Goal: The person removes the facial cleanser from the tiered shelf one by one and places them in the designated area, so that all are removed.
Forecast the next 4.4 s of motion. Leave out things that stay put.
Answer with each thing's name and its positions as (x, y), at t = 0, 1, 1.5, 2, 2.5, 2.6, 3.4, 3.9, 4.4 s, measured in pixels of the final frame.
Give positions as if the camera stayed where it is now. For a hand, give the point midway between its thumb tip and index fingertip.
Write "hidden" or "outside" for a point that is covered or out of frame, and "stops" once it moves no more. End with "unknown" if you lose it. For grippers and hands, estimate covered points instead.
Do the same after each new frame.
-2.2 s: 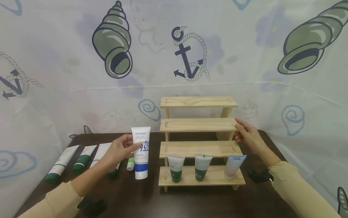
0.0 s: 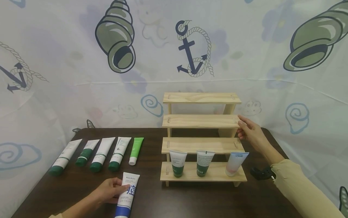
green and white tube: (178, 164) (178, 164) (178, 164) (178, 164) (178, 164) (178, 164) (176, 162) (166, 161) (139, 163)
left hand: (124, 185) (118, 179) (140, 162) (166, 157) (175, 158) (175, 158) (174, 157) (163, 154) (136, 154)

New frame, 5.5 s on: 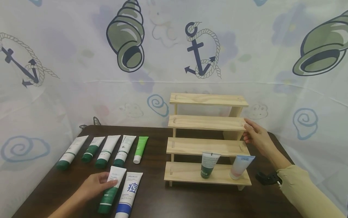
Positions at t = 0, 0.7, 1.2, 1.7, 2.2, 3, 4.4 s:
left hand: (111, 178) (109, 182) (106, 182) (104, 182) (103, 175) (149, 159) (201, 158)

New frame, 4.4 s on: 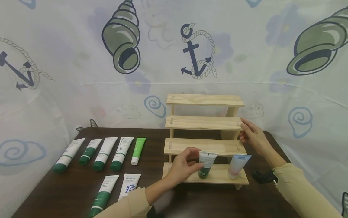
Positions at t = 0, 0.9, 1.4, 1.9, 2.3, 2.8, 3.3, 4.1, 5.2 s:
green and white tube with barcode: (206, 165) (206, 165) (203, 166) (187, 167) (169, 168) (142, 169) (118, 174) (90, 185) (84, 194)
left hand: (198, 158) (202, 161) (199, 162) (184, 160) (166, 159) (138, 157) (115, 161) (87, 172) (82, 181)

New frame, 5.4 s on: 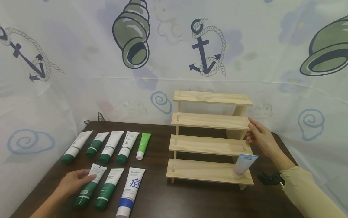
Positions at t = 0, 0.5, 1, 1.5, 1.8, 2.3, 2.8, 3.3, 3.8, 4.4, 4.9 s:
left hand: (88, 172) (86, 173) (84, 172) (92, 161) (109, 154) (140, 148) (171, 151) (196, 155) (214, 161) (229, 162) (235, 161)

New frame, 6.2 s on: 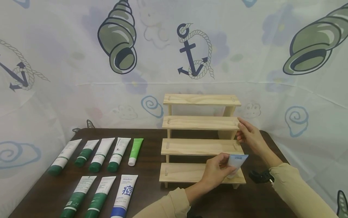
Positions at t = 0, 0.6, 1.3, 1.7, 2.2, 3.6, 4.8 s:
pale blue and pink tube: (234, 166) (230, 166) (215, 167) (202, 169) (181, 169) (138, 173) (103, 176)
left hand: (229, 163) (224, 163) (210, 162) (198, 162) (177, 163) (133, 164) (97, 169)

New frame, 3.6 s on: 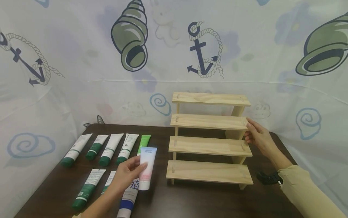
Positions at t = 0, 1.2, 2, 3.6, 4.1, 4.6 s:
pale blue and pink tube: (146, 168) (112, 170) (96, 169) hidden hidden (68, 185)
left hand: (142, 160) (107, 162) (90, 161) unknown

